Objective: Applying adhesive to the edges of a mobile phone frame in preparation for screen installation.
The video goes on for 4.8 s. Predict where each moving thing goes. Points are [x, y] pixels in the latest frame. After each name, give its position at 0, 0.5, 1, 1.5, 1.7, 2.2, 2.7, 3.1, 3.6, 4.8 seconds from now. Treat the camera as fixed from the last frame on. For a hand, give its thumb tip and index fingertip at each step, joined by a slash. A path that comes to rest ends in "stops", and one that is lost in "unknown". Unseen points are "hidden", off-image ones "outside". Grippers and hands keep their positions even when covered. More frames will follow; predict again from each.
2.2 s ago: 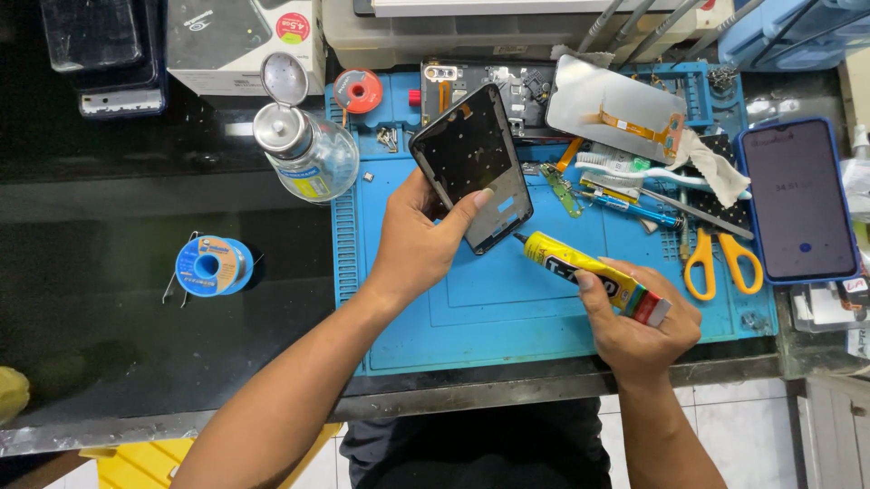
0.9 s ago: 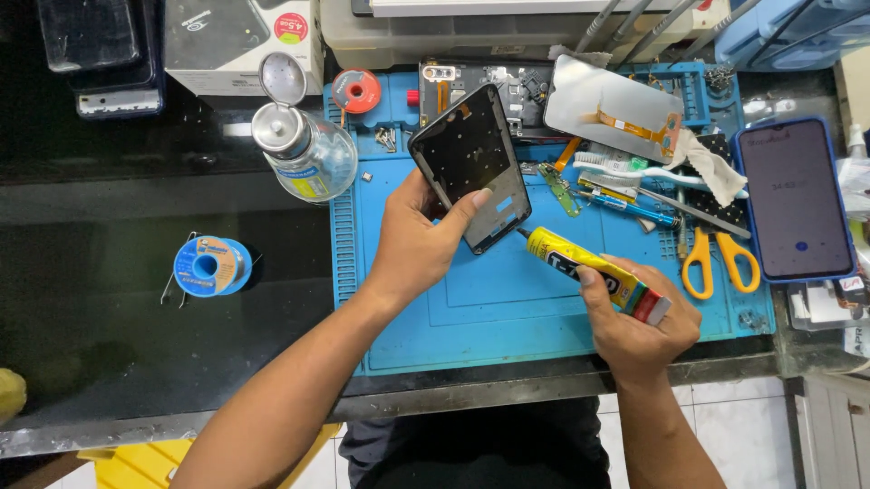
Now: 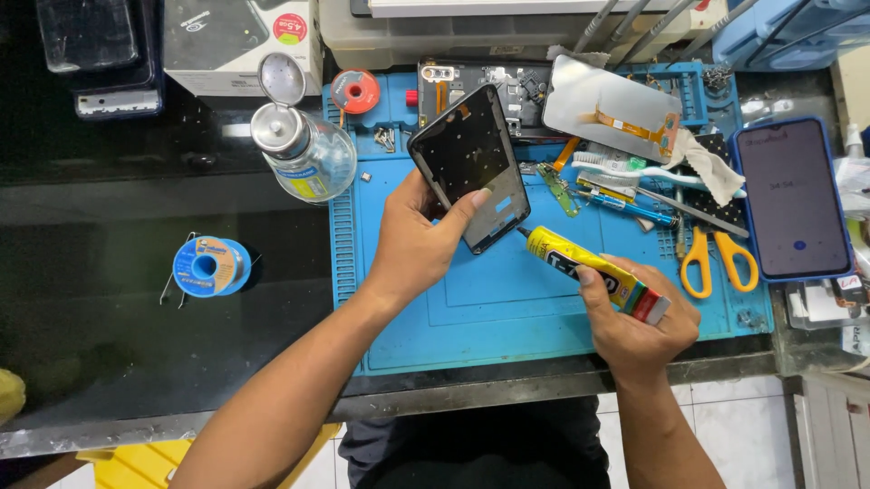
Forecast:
black and gray phone frame: [470, 167] [470, 167] [471, 167] [471, 167] [469, 168] [470, 168] [470, 168] [469, 167] [464, 165] [489, 175]
yellow adhesive tube: [595, 273] [598, 270] [602, 270] [603, 269] [606, 268] [601, 270] [609, 265] [608, 266] [654, 257] [679, 260]
left hand: [481, 190]/[474, 169] [481, 191]/[472, 170] [481, 192]/[472, 173] [481, 191]/[472, 173] [483, 193]/[472, 173] [482, 192]/[473, 173] [480, 193]/[472, 174] [481, 192]/[474, 174] [471, 181]/[441, 129] [483, 196]/[446, 114]
right hand: [586, 261]/[606, 263] [588, 261]/[612, 264] [592, 259]/[616, 261] [595, 257]/[619, 258] [596, 256]/[621, 258] [591, 260]/[616, 260] [596, 258]/[620, 258] [596, 257]/[619, 256] [663, 250]/[668, 265] [703, 259]/[692, 257]

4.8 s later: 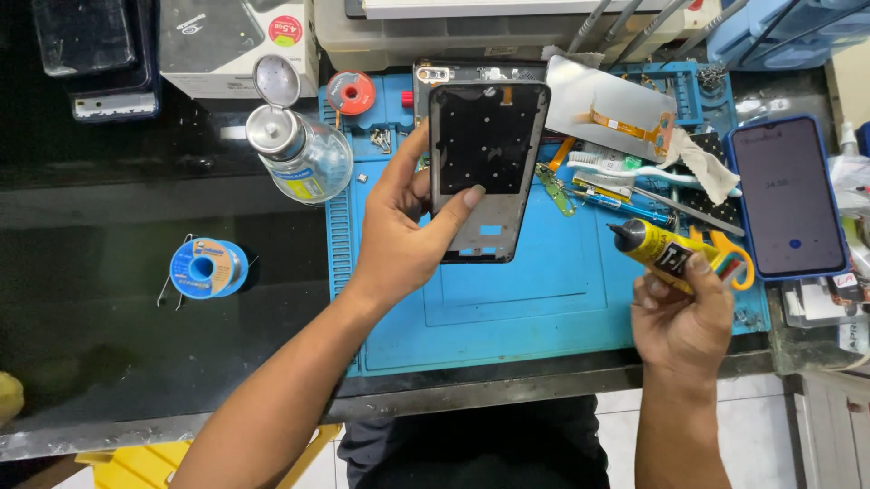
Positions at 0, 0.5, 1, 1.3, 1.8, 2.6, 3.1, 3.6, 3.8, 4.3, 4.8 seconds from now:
black and gray phone frame: [484, 174] [505, 235] [506, 246] [513, 244] [518, 245] [506, 247] stops
yellow adhesive tube: [674, 258] [717, 300] [760, 342] [799, 315] [754, 295] [754, 301] [729, 300] [654, 257] [577, 262] [511, 259] [508, 260]
left hand: [477, 195]/[440, 113] [504, 238]/[519, 184] [510, 247]/[517, 189] [518, 243]/[526, 186] [524, 251]/[546, 206] [459, 317]/[434, 194] [446, 309]/[431, 183] [599, 364]/[574, 251] [577, 360]/[535, 245] [548, 363]/[493, 252] [547, 359]/[491, 250]
right hand: [697, 257]/[687, 255] outside [751, 327]/[775, 324] [830, 315]/[815, 310] [785, 301]/[766, 281] [780, 308]/[765, 291] [757, 306]/[745, 295] [662, 257]/[667, 242] [574, 267]/[587, 245] [511, 271]/[531, 250] [508, 269]/[527, 248]

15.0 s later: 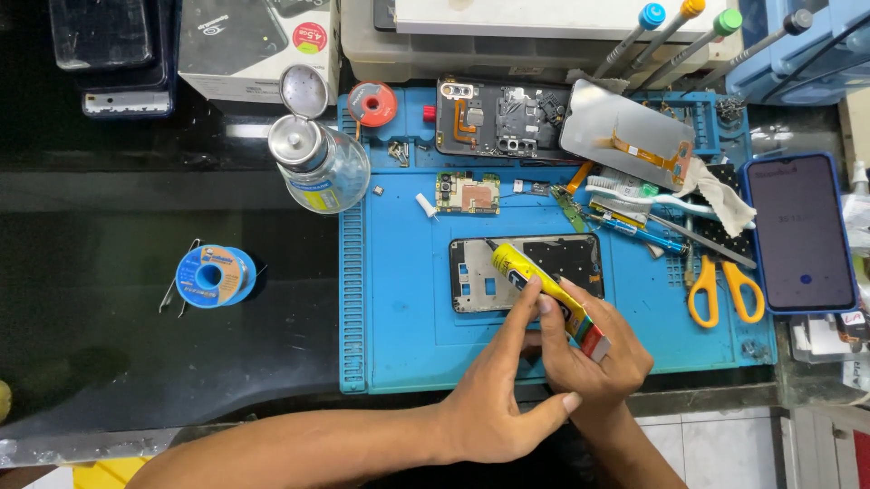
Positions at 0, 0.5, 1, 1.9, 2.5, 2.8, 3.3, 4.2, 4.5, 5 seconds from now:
yellow adhesive tube: [548, 293] [547, 294] [548, 295] [551, 295] [553, 296] [554, 297] [566, 297] stops
right hand: [541, 303]/[566, 286] [541, 300]/[566, 286] [542, 302]/[567, 287] [544, 303]/[569, 286] [547, 302]/[573, 287] [547, 303]/[573, 289] [560, 302]/[587, 287] stops

